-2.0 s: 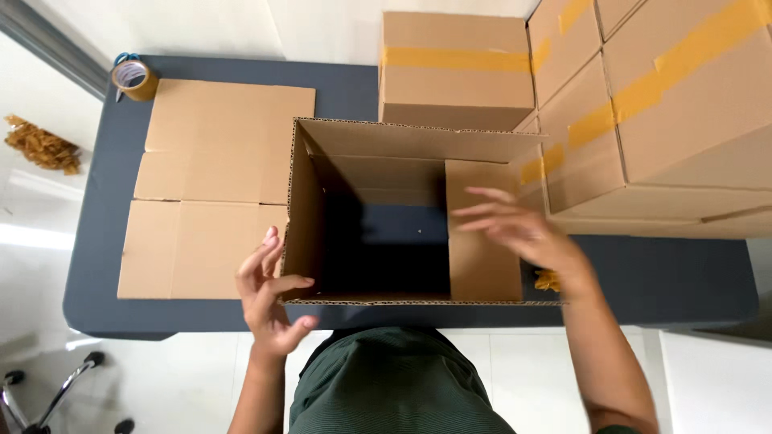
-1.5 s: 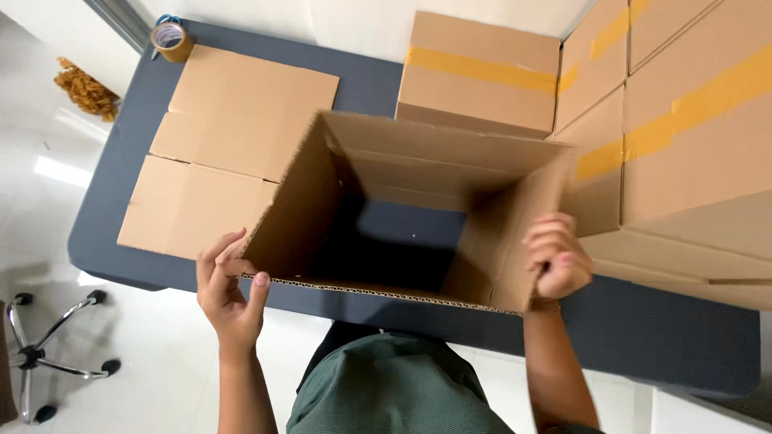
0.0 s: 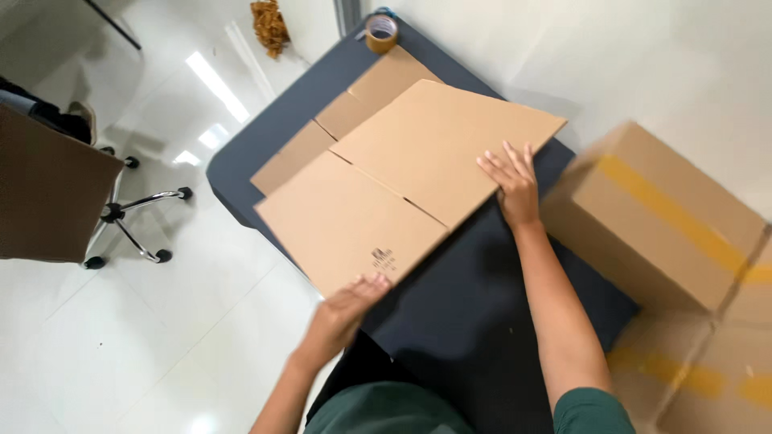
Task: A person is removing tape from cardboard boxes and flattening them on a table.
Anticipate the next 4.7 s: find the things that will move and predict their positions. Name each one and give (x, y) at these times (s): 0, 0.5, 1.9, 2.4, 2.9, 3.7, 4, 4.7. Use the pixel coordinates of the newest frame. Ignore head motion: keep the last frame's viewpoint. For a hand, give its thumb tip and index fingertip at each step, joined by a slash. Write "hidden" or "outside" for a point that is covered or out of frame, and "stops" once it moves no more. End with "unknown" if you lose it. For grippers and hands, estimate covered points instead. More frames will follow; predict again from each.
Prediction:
cardboard box: (392, 187) (376, 171) (372, 150) stops
cardboard box: (657, 223) (657, 223) (655, 211) (652, 206) (613, 204) (512, 316) (500, 313) (514, 323)
strip of yellow-brown tape: hidden hidden hidden hidden hidden (575, 358) (565, 360) (570, 378)
strip of yellow-brown tape: (669, 213) (669, 213) (667, 204) (664, 197) (627, 196) (484, 288) (469, 289) (482, 301)
left hand: (369, 306)/(387, 289) (368, 277)/(383, 265) (581, 216)/(603, 203) (608, 186)/(611, 179) (567, 175)/(556, 162) (414, 307)/(422, 316) (438, 322)/(452, 301) (501, 366)/(500, 317)
right hand: (504, 172)/(478, 161) (472, 184)/(445, 155) (666, 277)/(697, 279) (700, 267)/(745, 288) (679, 271)/(708, 287) (510, 430)/(513, 390) outside/(492, 402) (575, 359)/(570, 355)

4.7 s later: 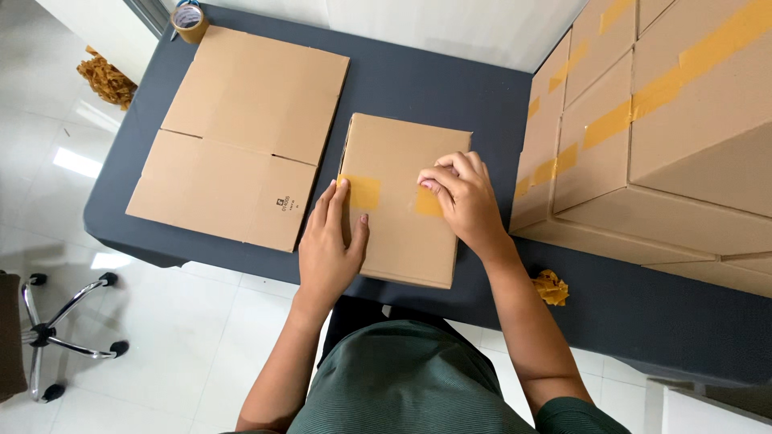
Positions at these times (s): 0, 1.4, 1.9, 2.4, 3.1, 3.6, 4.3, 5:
cardboard box: (401, 199) (406, 200) (419, 223) (408, 228) (392, 215) (395, 195) (400, 198) (408, 200)
strip of yellow-brown tape: (429, 200) (475, 206) (433, 226) (404, 217) (397, 214) (407, 185) (589, 230) (489, 225)
left hand: (366, 218)/(346, 181) (363, 218)/(349, 181) (340, 216)/(335, 201) (312, 223)/(322, 218) (335, 213)/(325, 179) (335, 201)/(323, 161) (337, 196)/(334, 158) (395, 220)/(399, 193)
right hand: (423, 182)/(421, 183) (498, 193)/(493, 199) (411, 190)/(405, 194) (336, 173)/(332, 183) (324, 168)/(320, 177) (413, 165)/(401, 173) (730, 254)/(714, 254) (480, 220)/(489, 212)

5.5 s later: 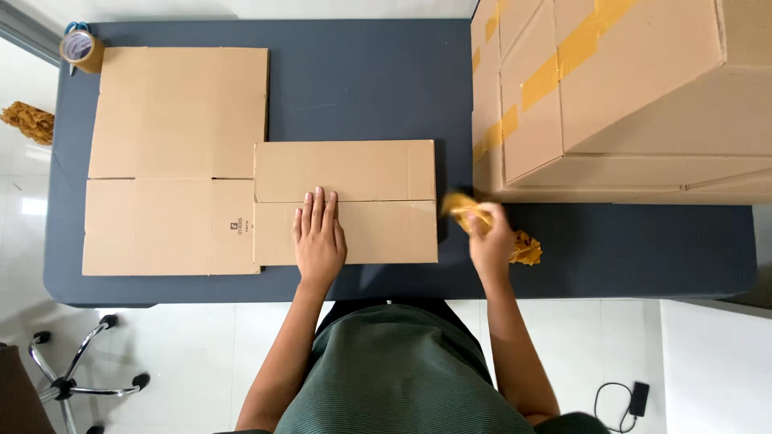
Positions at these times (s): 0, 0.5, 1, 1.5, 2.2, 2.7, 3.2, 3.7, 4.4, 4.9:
cardboard box: (346, 203) (349, 201) (346, 200) (346, 203) (335, 205) (335, 216) (337, 204) (329, 202) (362, 178) (320, 203)
strip of yellow-brown tape: (466, 210) (526, 238) (520, 236) hidden hidden hidden hidden hidden hidden hidden
left hand: (334, 223)/(334, 193) (336, 223)/(338, 193) (334, 223)/(335, 192) (336, 226)/(331, 198) (278, 199)/(284, 177) (300, 251)/(328, 238) (296, 252)/(279, 217) (226, 223)/(223, 198) (262, 263)/(266, 233) (140, 178)/(171, 139)
right hand: (471, 213)/(479, 208) (538, 255)/(554, 232) (492, 257)/(541, 229) (523, 229)/(536, 228) (454, 196)/(425, 195) (382, 274)/(362, 244) (368, 252)/(384, 237) (435, 221)/(427, 208) (442, 258)/(448, 245) (471, 172)/(498, 175)

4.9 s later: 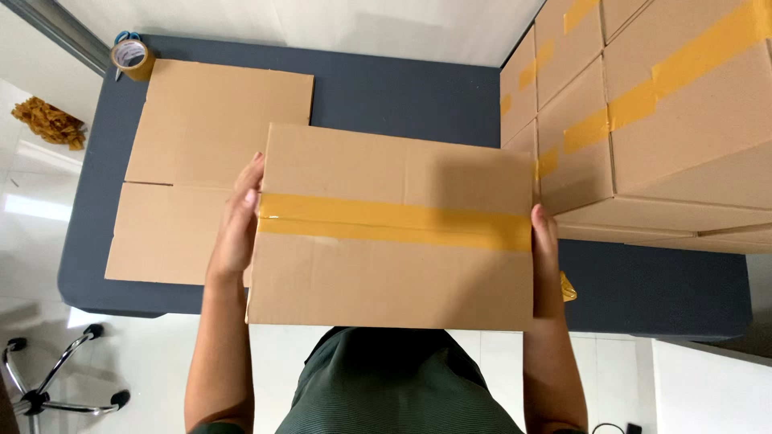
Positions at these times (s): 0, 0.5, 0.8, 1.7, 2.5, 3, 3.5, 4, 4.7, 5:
cardboard box: (394, 227) (390, 230) (381, 232) (402, 230) (419, 231) (430, 232) (422, 233) (407, 233) (389, 232) (394, 231)
strip of yellow-brown tape: (394, 223) (393, 226) (374, 224) (419, 228) (430, 229) (436, 229) (433, 231) (374, 223) (429, 238) (308, 237)
left hand: (253, 192)/(272, 158) (302, 198)/(288, 178) (421, 271)/(418, 221) (501, 302)/(505, 251) unknown
right hand: (532, 209)/(544, 213) (504, 218)/(496, 204) (491, 243)/(485, 228) (479, 238)/(479, 230) (475, 238)/(476, 229) (476, 232)/(476, 227) (480, 233)/(479, 227) (485, 240)/(477, 236) (497, 227)/(484, 226) (343, 218)/(336, 217)

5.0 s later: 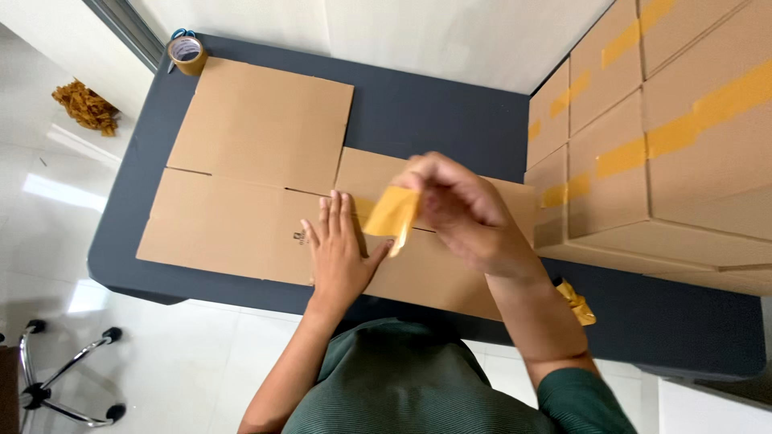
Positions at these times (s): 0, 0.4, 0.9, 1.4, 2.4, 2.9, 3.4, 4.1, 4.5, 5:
strip of yellow-brown tape: (391, 215) (72, 156) (184, 154) (299, 175) (264, 207) (335, 220) (567, 312) (611, 318) (593, 317) (605, 320)
small crumpled tape wad: (577, 304) (577, 304) (577, 304) (577, 304) (577, 304) (577, 304) (577, 304) (602, 314) (581, 313) (590, 316)
left hand: (392, 249)/(346, 193) (354, 235)/(317, 249) (298, 219)/(303, 220) (271, 201)/(298, 193) (230, 208)/(283, 186) (301, 245)/(295, 179) (550, 326)/(549, 264) (569, 323)/(574, 326) (573, 318)/(572, 316) (589, 323)/(588, 319)
right hand: (429, 199)/(416, 200) (62, 105)/(75, 123) (198, 108)/(243, 122) (276, 120)/(304, 135) (247, 219)/(244, 187) (383, 223)/(390, 224) (581, 310)/(589, 317) (633, 327)/(653, 319) (588, 328)/(619, 322) (605, 329)/(608, 328)

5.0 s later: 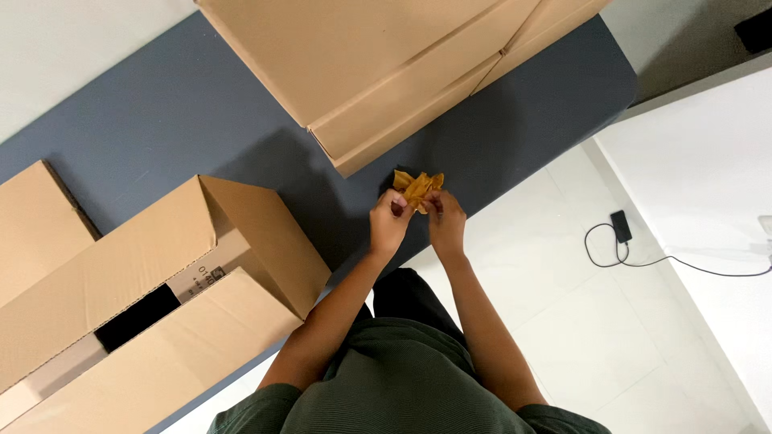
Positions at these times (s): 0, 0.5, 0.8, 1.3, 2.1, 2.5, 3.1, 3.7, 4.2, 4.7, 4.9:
cardboard box: (151, 311) (151, 311) (151, 311) (151, 311) (164, 325) (150, 318) (61, 364) (83, 348) (95, 341) (121, 342) (69, 390)
left hand: (408, 207)/(403, 205) (400, 217)/(401, 215) (395, 239)/(401, 235) (129, 413)/(130, 402) (86, 425)/(101, 400) outside/(55, 432) outside outside outside outside outside
right hand: (424, 200)/(427, 198) (434, 183)/(434, 180) (423, 201)/(424, 192) (323, 224)/(313, 205) (294, 344)/(285, 353) (294, 328)/(301, 336) (127, 358)/(105, 367) (162, 328)/(205, 331) (147, 296)/(182, 305) (57, 308)/(21, 290) (9, 283)/outside

